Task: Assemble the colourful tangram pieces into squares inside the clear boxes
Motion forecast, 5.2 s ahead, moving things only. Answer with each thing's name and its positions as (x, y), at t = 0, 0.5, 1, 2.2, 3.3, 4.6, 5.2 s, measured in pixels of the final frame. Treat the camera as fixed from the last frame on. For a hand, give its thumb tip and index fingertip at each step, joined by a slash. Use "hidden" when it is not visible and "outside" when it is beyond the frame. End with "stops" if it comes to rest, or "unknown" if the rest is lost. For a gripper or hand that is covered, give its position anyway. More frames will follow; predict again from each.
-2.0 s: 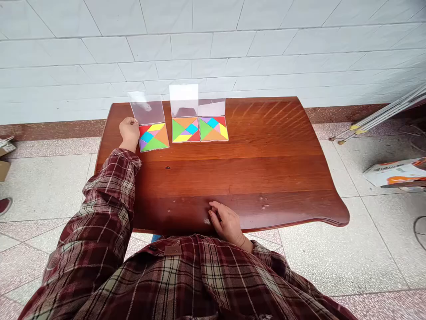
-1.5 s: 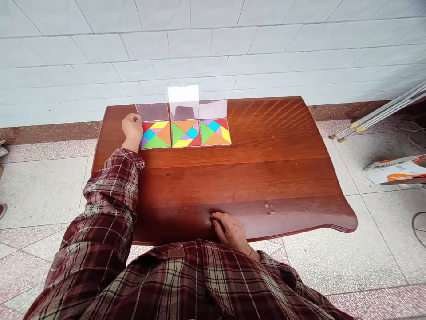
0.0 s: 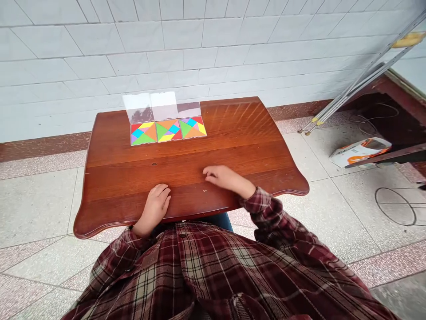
clear tangram box with hinged lid: (190, 121) (190, 121) (200, 122) (176, 173) stops
blue square tangram piece: (191, 123) (191, 123) (200, 128) (180, 176) (176, 182) (198, 176) (196, 180)
small pink triangle piece: (196, 127) (196, 127) (203, 133) hidden hidden (184, 185) (184, 186)
yellow parallelogram piece: (202, 129) (202, 129) (208, 137) hidden hidden (188, 192) (188, 192)
large orange triangle piece: (194, 133) (194, 133) (197, 139) (177, 200) stops
large green triangle piece: (184, 129) (184, 129) (190, 131) (167, 195) stops
small purple triangle piece: (185, 120) (185, 120) (194, 123) (167, 182) stops
red triangle piece: (198, 120) (198, 120) (208, 126) hidden hidden (183, 177) (183, 177)
left hand: (169, 195)/(172, 191) (171, 198)/(175, 194) (172, 198)/(175, 194) (167, 168)/(165, 162) (166, 168)/(163, 162) (162, 166)/(159, 162) (163, 167)/(160, 163)

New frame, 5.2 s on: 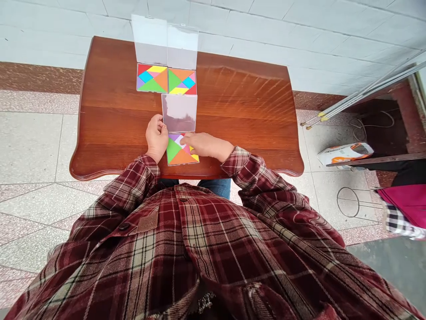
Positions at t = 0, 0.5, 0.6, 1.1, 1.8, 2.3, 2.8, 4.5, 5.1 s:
small pink triangle piece: (186, 148) (191, 138) (200, 131) (213, 138) stops
yellow parallelogram piece: (194, 155) (194, 155) (194, 155) (194, 155) (197, 156) (214, 134) (219, 135) stops
large green triangle piece: (172, 150) (172, 150) (172, 150) (172, 150) (172, 150) (172, 150) (172, 150) (172, 149) (211, 132)
right hand: (193, 150)/(183, 149) (194, 137)/(193, 138) (203, 134)/(201, 133) (197, 150)/(189, 145) (193, 146)/(189, 148) (218, 135)/(216, 134) (191, 153)/(190, 147) (171, 155)/(176, 142) (212, 128)/(216, 133)

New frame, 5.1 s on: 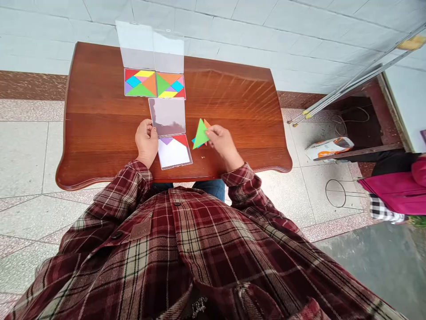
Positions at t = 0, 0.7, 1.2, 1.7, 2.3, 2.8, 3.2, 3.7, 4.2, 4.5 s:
blue square tangram piece: (194, 140) (194, 140) (194, 140) (194, 140) (194, 140) (194, 140) (194, 140) (197, 140) (209, 137) (212, 138)
large orange triangle piece: (207, 124) (207, 124) (207, 124) (207, 124) (207, 124) (207, 124) (207, 124) (207, 124) (216, 120) (216, 123)
large green triangle piece: (201, 135) (220, 133) (220, 133) (220, 133) (220, 133) (220, 133) (220, 133) (220, 133) (231, 126) (231, 127)
small purple triangle piece: (166, 140) (166, 140) (164, 140) (192, 128) (209, 133) (209, 133) hidden hidden hidden hidden
red triangle piece: (182, 140) (182, 140) (182, 140) (182, 140) (181, 139) (187, 134) (192, 130) (208, 126) (223, 123) (224, 126)
right hand: (202, 130)/(206, 135) (184, 141)/(182, 139) (168, 142)/(170, 140) (196, 126)/(194, 130) (182, 144)/(185, 140) (189, 139)/(186, 130) (200, 133)/(197, 122) (199, 142)/(197, 136) (209, 140)/(205, 136) (190, 160)/(185, 154)

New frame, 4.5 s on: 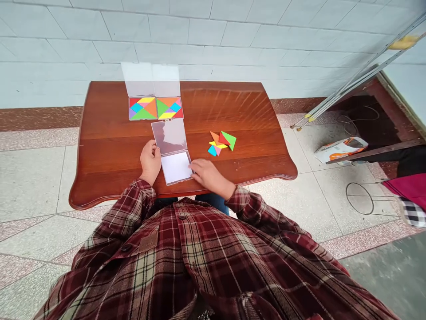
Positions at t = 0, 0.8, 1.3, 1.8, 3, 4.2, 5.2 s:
red triangle piece: (223, 139) (223, 139) (223, 139) (223, 139) (225, 131) (169, 175) (169, 179)
left hand: (158, 150)/(160, 146) (171, 185)/(168, 175) (171, 184)/(167, 172) (170, 183)/(166, 169) (171, 183)/(166, 171) (170, 183)/(168, 169) (170, 184)/(171, 175)
right hand: (193, 174)/(188, 168) (194, 179)/(189, 178) (233, 147)/(231, 143) (232, 141)/(232, 136) (220, 136)/(225, 132) (175, 174)/(173, 170) (177, 177)/(172, 171)

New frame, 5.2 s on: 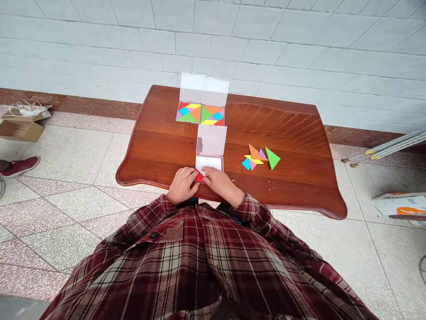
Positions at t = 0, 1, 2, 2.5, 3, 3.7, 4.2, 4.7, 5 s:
large green triangle piece: (272, 158) (273, 153) (286, 165) (289, 166) (248, 158) (221, 163) (221, 163) (214, 157) (210, 158)
right hand: (205, 178)/(202, 171) (270, 158)/(279, 152) (281, 166)/(288, 164) (287, 167)/(294, 164) (247, 160)/(251, 155) (224, 165)/(222, 159) (223, 163)/(225, 158) (219, 161)/(220, 161) (215, 161)/(211, 163)

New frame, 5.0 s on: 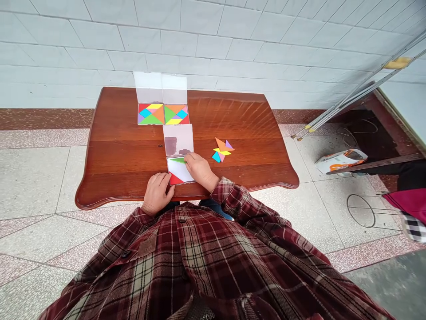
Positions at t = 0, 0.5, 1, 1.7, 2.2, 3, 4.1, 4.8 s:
right hand: (186, 162)/(184, 164) (189, 163)/(184, 164) (188, 162)/(184, 164) (186, 161)/(185, 163) (188, 161)/(185, 162) (183, 167)/(183, 161) (181, 167)/(179, 164) (233, 147)/(232, 145)

